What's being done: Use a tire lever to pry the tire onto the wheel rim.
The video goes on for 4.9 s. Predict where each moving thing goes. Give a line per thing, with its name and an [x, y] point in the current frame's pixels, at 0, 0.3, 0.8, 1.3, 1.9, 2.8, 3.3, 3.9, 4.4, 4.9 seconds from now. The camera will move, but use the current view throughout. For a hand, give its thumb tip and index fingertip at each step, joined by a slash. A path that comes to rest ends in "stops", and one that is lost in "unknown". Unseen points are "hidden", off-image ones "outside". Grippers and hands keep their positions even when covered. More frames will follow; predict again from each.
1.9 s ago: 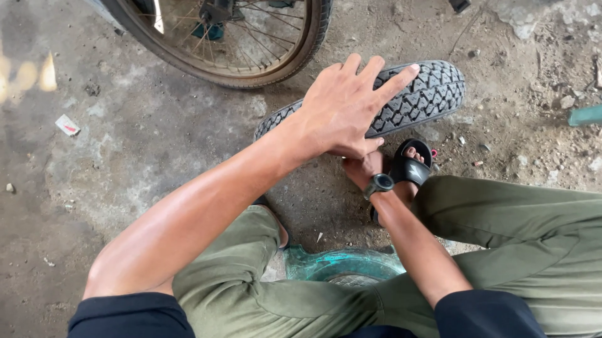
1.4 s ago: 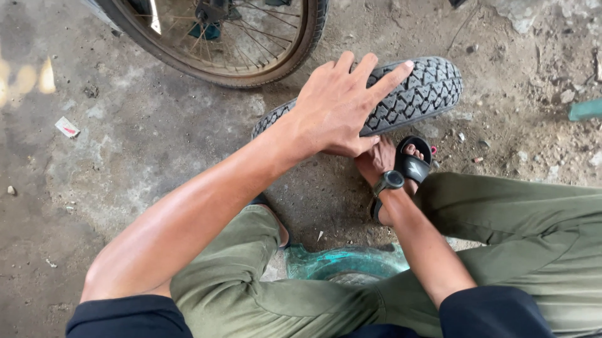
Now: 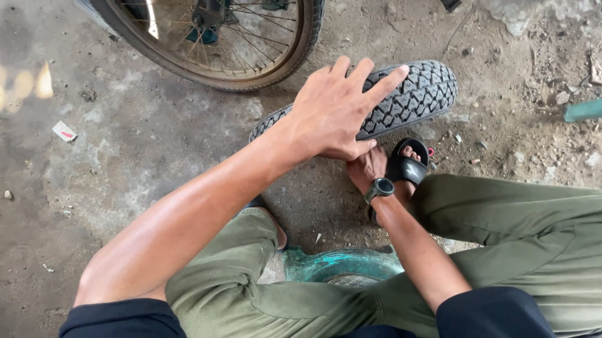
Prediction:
right hand: [357, 156]/[357, 151] [354, 161]/[353, 153] [361, 152]/[364, 144] [361, 151]/[366, 144] [360, 154]/[356, 157] [345, 159]/[344, 162] [351, 156]/[350, 162] [347, 157]/[343, 165] [355, 155]/[358, 150] [351, 149]/[356, 159]

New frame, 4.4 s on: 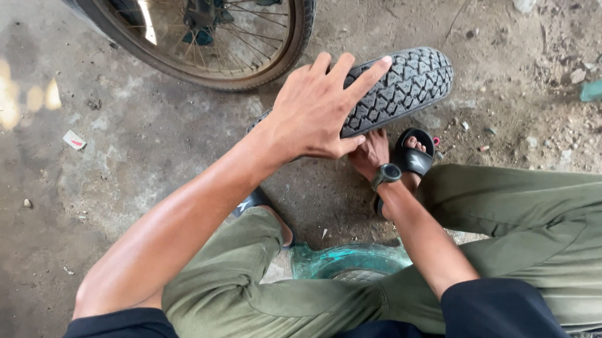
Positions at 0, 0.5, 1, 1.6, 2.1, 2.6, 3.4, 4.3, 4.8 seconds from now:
right hand: [356, 148]/[358, 143] [351, 143]/[356, 152] [353, 153]/[355, 150] [347, 163]/[353, 138] [348, 151]/[348, 137] [338, 158]/[333, 155] [334, 155]/[333, 155] [336, 157]/[353, 154] [345, 146]/[348, 149]

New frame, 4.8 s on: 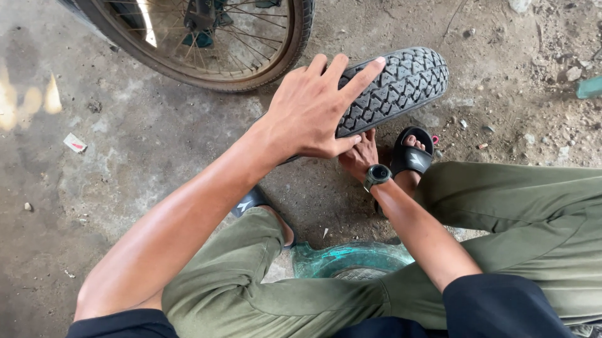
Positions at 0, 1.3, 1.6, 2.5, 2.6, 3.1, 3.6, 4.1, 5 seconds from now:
small wheel with black treaded tire: [352, 105] [349, 103] [347, 97] [348, 95] [347, 96] [343, 93] [340, 93] [347, 88] [338, 89]
left hand: [359, 140]/[380, 58] [355, 138]/[376, 54] [345, 134]/[363, 52] [333, 133]/[348, 54] [333, 134]/[348, 56] [331, 129]/[346, 48] [325, 134]/[338, 54] [320, 131]/[330, 51] [308, 133]/[315, 57]
right hand: [346, 146]/[348, 148] [338, 149]/[335, 155] [328, 149]/[328, 153] [318, 146]/[318, 160] [306, 155]/[309, 164] [333, 137]/[338, 122] [321, 144]/[318, 143] [307, 146]/[301, 145] [300, 151]/[294, 144]

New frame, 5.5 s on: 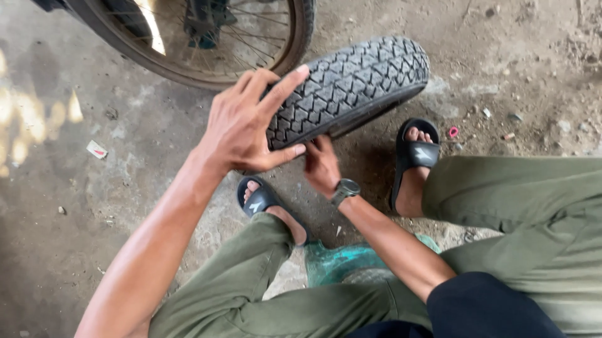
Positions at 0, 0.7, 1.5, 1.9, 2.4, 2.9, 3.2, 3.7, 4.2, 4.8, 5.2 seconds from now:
right hand: [312, 154]/[300, 139] [308, 151]/[307, 135] [305, 154]/[306, 161] [316, 152]/[307, 147] [305, 149]/[303, 152] [315, 154]/[305, 136] [318, 155]/[306, 140] [313, 151]/[304, 143] [305, 148]/[295, 138] [309, 149]/[303, 140] [314, 152]/[301, 145]

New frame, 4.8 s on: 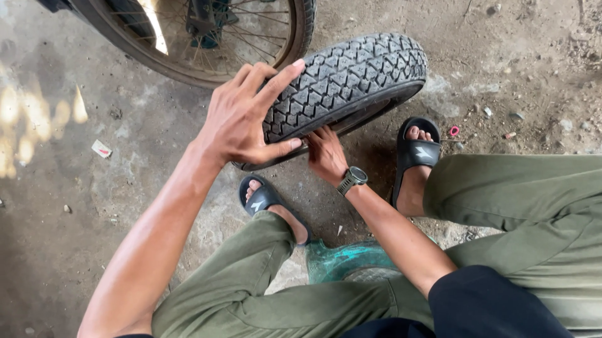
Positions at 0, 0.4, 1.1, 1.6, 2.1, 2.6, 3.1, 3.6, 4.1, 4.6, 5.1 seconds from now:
small wheel with black treaded tire: [325, 99] [324, 99] [323, 101] [322, 103] [329, 116] [330, 114] [333, 113] [332, 110] [327, 105] [310, 103] [308, 100]
left hand: [301, 143]/[298, 64] [298, 142]/[297, 65] [302, 145]/[300, 67] [301, 146]/[301, 68] [308, 155]/[320, 74] [314, 147]/[328, 61] [317, 149]/[330, 62] [317, 144]/[328, 58] [311, 142]/[320, 57] [309, 137]/[318, 54] [298, 153]/[278, 63]
right hand: [310, 146]/[304, 138] [315, 149]/[303, 142] [315, 148]/[303, 135] [305, 152]/[299, 145] [316, 152]/[311, 143] [321, 144]/[315, 137] [312, 153]/[308, 150] [322, 149]/[314, 141] [316, 151]/[317, 141] [319, 147]/[316, 140] [329, 143]/[318, 125]

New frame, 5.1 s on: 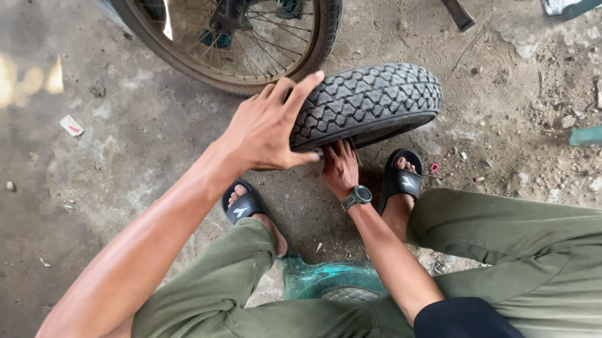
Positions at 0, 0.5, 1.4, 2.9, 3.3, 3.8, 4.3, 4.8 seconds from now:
small wheel with black treaded tire: [339, 114] [333, 120] [343, 111] [345, 114] stops
left hand: [317, 163]/[319, 74] [374, 146]/[371, 77] [364, 144]/[377, 66] [374, 144]/[395, 73] [372, 138]/[393, 67] [372, 138]/[394, 68] [376, 139]/[396, 69] [379, 139]/[400, 68]
right hand: [329, 160]/[322, 141] [296, 169]/[293, 171] [330, 155]/[323, 152] [314, 166]/[308, 168] [334, 160]/[325, 152] [326, 155]/[318, 168] [323, 165]/[312, 145] [318, 165]/[308, 148]

